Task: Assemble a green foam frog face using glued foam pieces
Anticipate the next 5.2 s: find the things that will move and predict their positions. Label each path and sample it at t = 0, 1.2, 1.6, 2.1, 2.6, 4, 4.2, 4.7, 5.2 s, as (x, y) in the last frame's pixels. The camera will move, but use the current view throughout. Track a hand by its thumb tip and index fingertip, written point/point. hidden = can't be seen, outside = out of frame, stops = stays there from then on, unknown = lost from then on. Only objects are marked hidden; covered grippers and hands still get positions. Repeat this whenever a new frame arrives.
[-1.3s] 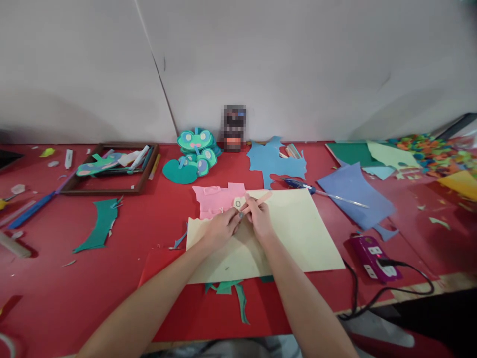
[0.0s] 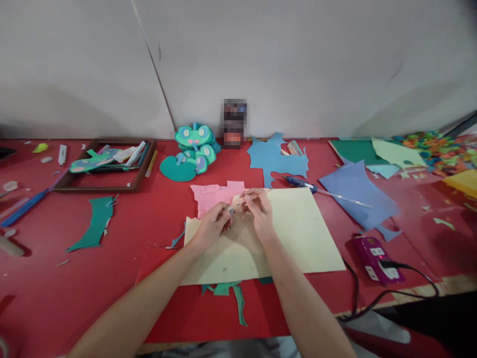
peach marker pen: (252, 196) (250, 201) (250, 200) (262, 211) (254, 206) stops
left hand: (233, 209)/(232, 216) (229, 209)/(229, 221) (231, 210)/(230, 221) (247, 248)/(249, 240) (250, 251)/(248, 236) (249, 253)/(242, 231) stops
right hand: (248, 198)/(246, 195) (241, 204)/(241, 209) (242, 203)/(241, 202) (250, 199)/(255, 200) (237, 198)/(236, 206) (238, 201)/(244, 213) stops

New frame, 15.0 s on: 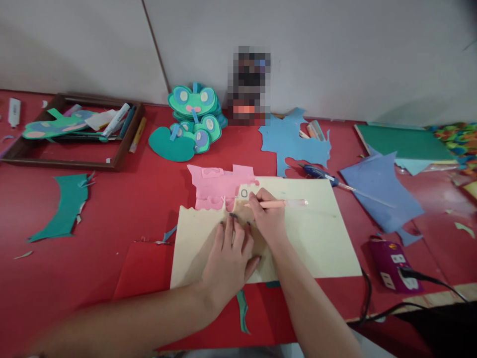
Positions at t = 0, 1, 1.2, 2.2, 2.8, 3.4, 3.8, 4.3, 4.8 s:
peach marker pen: (274, 203) (274, 203) (273, 203) (288, 198) (284, 204) (235, 202) (163, 197) (164, 191) (164, 191)
left hand: (256, 254)/(247, 230) (256, 253)/(247, 229) (255, 253)/(247, 229) (256, 253)/(248, 227) (256, 255)/(247, 229) (254, 255)/(246, 228) (245, 259)/(256, 238) (253, 259)/(255, 242) (251, 252)/(247, 228)
right hand: (252, 195)/(260, 209) (252, 193)/(258, 209) (252, 193)/(258, 209) (279, 182)/(276, 197) (261, 186)/(258, 187) (247, 193)/(241, 182) (184, 176)/(176, 170) (208, 179)/(199, 171) (272, 211)/(266, 208)

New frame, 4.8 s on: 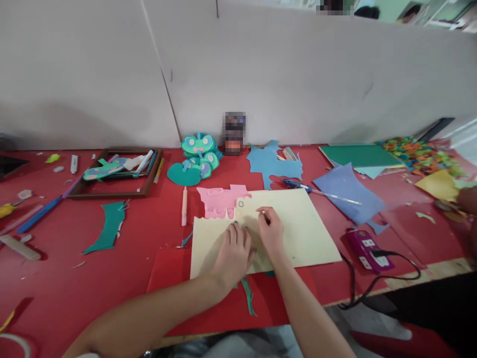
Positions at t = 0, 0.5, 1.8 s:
pale yellow foam sheet: (265, 232) (262, 233) (229, 194)
left hand: (250, 246)/(245, 230) (239, 196)/(236, 206) (204, 149)/(199, 156)
right hand: (261, 213)/(256, 211) (262, 212)/(257, 211) (286, 207)/(273, 202)

